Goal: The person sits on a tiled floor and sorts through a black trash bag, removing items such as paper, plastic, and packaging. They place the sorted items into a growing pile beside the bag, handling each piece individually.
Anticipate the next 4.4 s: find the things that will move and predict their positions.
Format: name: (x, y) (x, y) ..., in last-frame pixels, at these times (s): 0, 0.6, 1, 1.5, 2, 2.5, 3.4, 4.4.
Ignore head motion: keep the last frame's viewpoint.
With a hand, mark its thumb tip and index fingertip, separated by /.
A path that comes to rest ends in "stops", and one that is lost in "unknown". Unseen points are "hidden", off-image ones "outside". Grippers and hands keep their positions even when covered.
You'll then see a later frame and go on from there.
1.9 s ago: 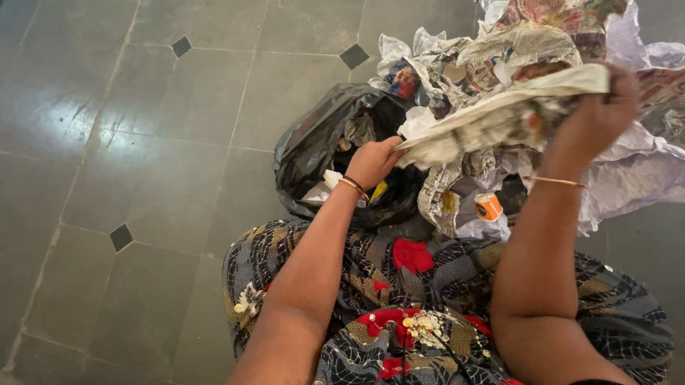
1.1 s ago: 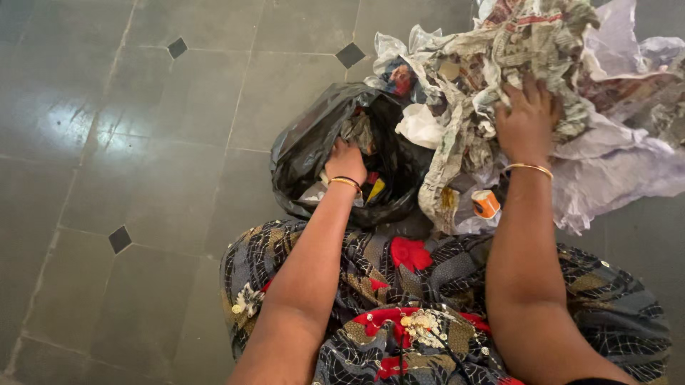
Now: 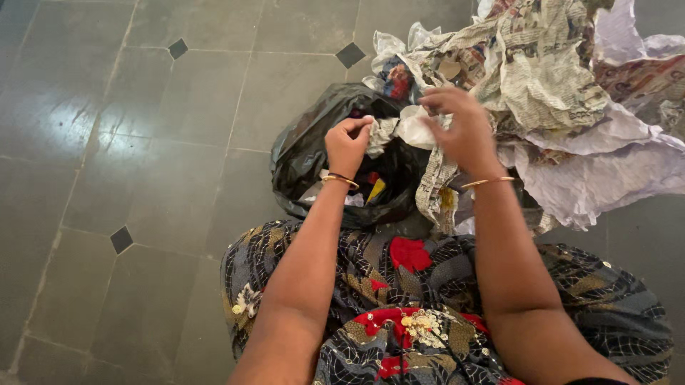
newspaper piece with blue patch: (381, 135) (389, 132) (400, 126) (435, 128) (412, 136) (445, 129) (550, 50) (546, 78)
left hand: (368, 128)/(368, 123) (397, 144)/(395, 119) (381, 130)/(387, 126) (380, 126)/(381, 141) (410, 152)/(379, 107) (405, 156)/(401, 144) (347, 164)/(341, 157) (363, 146)/(359, 139)
right hand: (420, 120)/(421, 106) (393, 144)/(405, 131) (413, 118)/(424, 121) (474, 89)/(479, 94) (424, 124)/(423, 114) (484, 84)/(482, 90) (532, 91)/(539, 73) (521, 117)/(521, 110)

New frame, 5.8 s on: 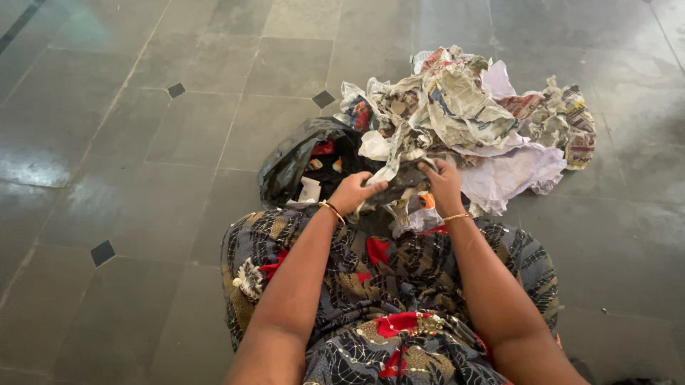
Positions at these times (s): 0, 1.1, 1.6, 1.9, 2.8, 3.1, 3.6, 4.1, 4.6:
newspaper piece with black print: (398, 173) (391, 170) (371, 194) (392, 169) (467, 118) (465, 119) (463, 132) stops
white cardboard piece: (308, 190) (308, 190) (308, 190) (308, 190) (308, 190) (308, 190) (323, 184) (334, 178) (344, 174)
left hand: (380, 182)/(370, 188) (368, 193)/(349, 161) (380, 214)/(380, 189) (375, 199)/(374, 189) (342, 197)/(340, 187) (343, 213)/(352, 209) (303, 180)/(304, 178) (298, 184)/(298, 185) (333, 179)/(327, 166)
right hand: (422, 165)/(421, 166) (417, 168)/(416, 158) (377, 206)/(375, 198) (407, 171)/(406, 165) (484, 139)/(538, 139) (436, 156)/(440, 134) (433, 153)/(426, 147) (420, 156)/(414, 152) (371, 182)/(373, 162)

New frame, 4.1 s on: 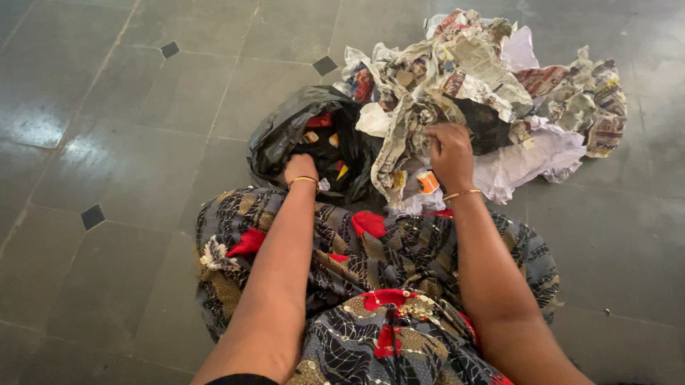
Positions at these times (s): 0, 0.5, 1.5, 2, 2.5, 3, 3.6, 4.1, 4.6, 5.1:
newspaper piece with black print: (484, 113) (484, 113) (484, 113) (448, 131) (476, 134) (473, 147) (432, 163) stops
white cardboard piece: (333, 159) (348, 155) (429, 138) hidden hidden hidden (443, 128) stops
crumpled pale lilac paper: (324, 184) hidden hidden hidden (342, 150) (348, 147) (358, 150) (375, 158) (391, 156) (372, 163)
left hand: (305, 161)/(304, 162) (340, 157)/(334, 144) (324, 178)/(317, 168) (325, 182)/(323, 181) (337, 149)/(328, 143) (340, 145)/(339, 144) (349, 149)/(350, 143) (363, 152)/(365, 150) (370, 149)/(357, 137) (350, 135)/(347, 139)
right hand: (434, 137)/(428, 133) (379, 163)/(384, 142) (438, 148)/(443, 149) (440, 147)/(450, 126) (460, 134)/(475, 121) (460, 148)/(453, 145) (479, 105)/(473, 91) (377, 158)/(386, 157) (406, 137)/(413, 133) (373, 165)/(393, 157)

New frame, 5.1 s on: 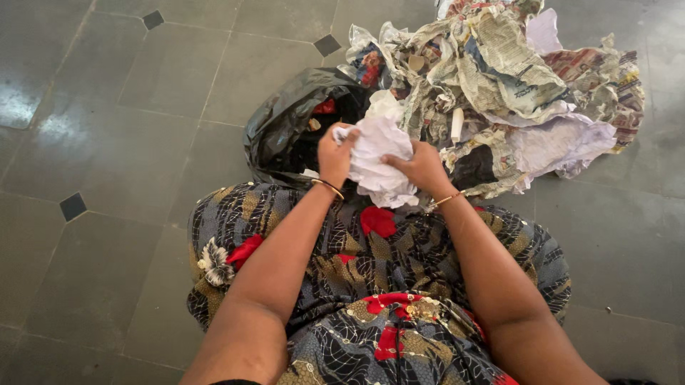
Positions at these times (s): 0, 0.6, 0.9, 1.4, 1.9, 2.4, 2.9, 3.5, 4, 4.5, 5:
crumpled pale lilac paper: (381, 160) (378, 161) (385, 171) (412, 151) (496, 105) (506, 110) (487, 114) (505, 115) stops
white tissue paper: hidden hidden hidden hidden hidden hidden hidden hidden hidden (358, 151) (378, 143)
left hand: (358, 131)/(354, 135) (344, 126)/(346, 135) (370, 143)/(369, 126) (388, 172)/(391, 161) (381, 163)/(382, 157) (368, 153)/(369, 148) (313, 172)/(310, 163) (301, 168)/(300, 157) (329, 186)/(327, 172) (347, 144)/(340, 141) (361, 135)/(355, 141)
right hand: (382, 162)/(401, 154) (383, 161)/(398, 123) (383, 165)/(384, 153) (438, 127)/(435, 119) (532, 112)/(566, 88) (441, 133)/(449, 110) (434, 139)/(447, 122) (432, 132)/(433, 126) (430, 132)/(431, 128) (400, 148)/(403, 136) (393, 146)/(392, 143)

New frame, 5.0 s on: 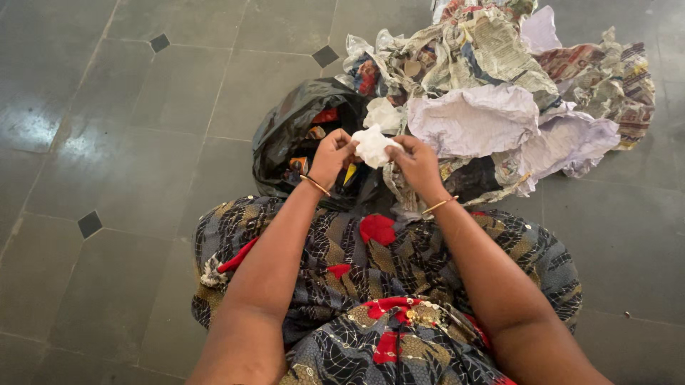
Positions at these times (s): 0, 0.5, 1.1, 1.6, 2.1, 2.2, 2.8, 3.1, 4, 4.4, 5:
white tissue paper: (374, 147) (365, 154) (387, 147) (379, 170) (405, 151) (430, 136) (529, 88) (507, 104) stops
crushed orange paper cup: (299, 165) (299, 165) (299, 165) (299, 165) (299, 165) (299, 165) (299, 165) (299, 165) (319, 161) (329, 159) (363, 165)
left hand: (357, 139)/(352, 145) (378, 170)/(376, 154) (368, 167)/(377, 149) (381, 173)/(379, 170) (374, 176)/(382, 160) (370, 178)/(379, 172) (370, 172)/(374, 168) (356, 176)/(360, 171) (309, 178)/(303, 169) (332, 168)/(327, 152) (359, 172)/(359, 158)
right hand: (388, 149)/(387, 145) (383, 154)/(379, 155) (409, 133)/(406, 134) (390, 159)/(388, 151) (437, 128)/(437, 126) (464, 122)/(461, 114) (569, 110)/(609, 91) (467, 123)/(478, 109) (435, 119)/(439, 117) (411, 136)/(410, 129) (374, 173)/(367, 149)

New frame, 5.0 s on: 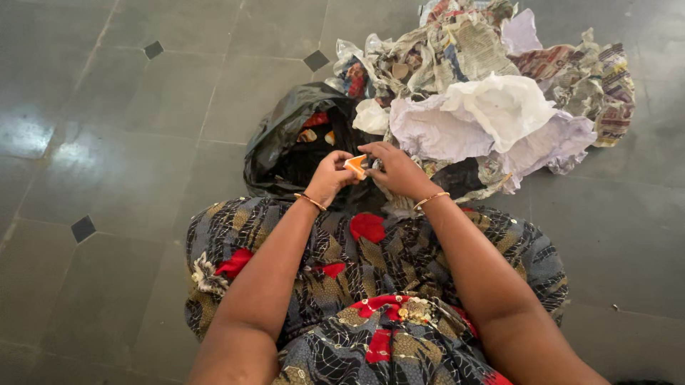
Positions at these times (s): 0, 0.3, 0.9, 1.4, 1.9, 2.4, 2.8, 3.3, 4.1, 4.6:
crushed orange paper cup: (356, 166) (357, 166) (367, 165) (363, 164) (366, 164) (362, 167) (394, 139) (425, 133) (446, 178) (446, 178)
small yellow box: (344, 172) (344, 172) (344, 172) (344, 172) (344, 172) (344, 172) (344, 172) (344, 172) (343, 164) (353, 145)
left hand: (354, 173)/(353, 159) (354, 172)/(359, 159) (360, 163)/(362, 166) (348, 153)/(353, 159) (357, 156)/(361, 160) (355, 152)/(362, 159) (345, 161)/(346, 161) (341, 168)/(336, 167) (343, 166)/(339, 159) (348, 146)/(339, 137)
right hand: (368, 174)/(361, 150) (368, 173)/(368, 157) (373, 157)/(368, 157) (375, 149)/(365, 156) (379, 146)/(370, 157) (376, 153)/(366, 161) (405, 145)/(408, 140) (437, 134)/(438, 128) (458, 100)/(450, 94) (361, 170)/(368, 138)

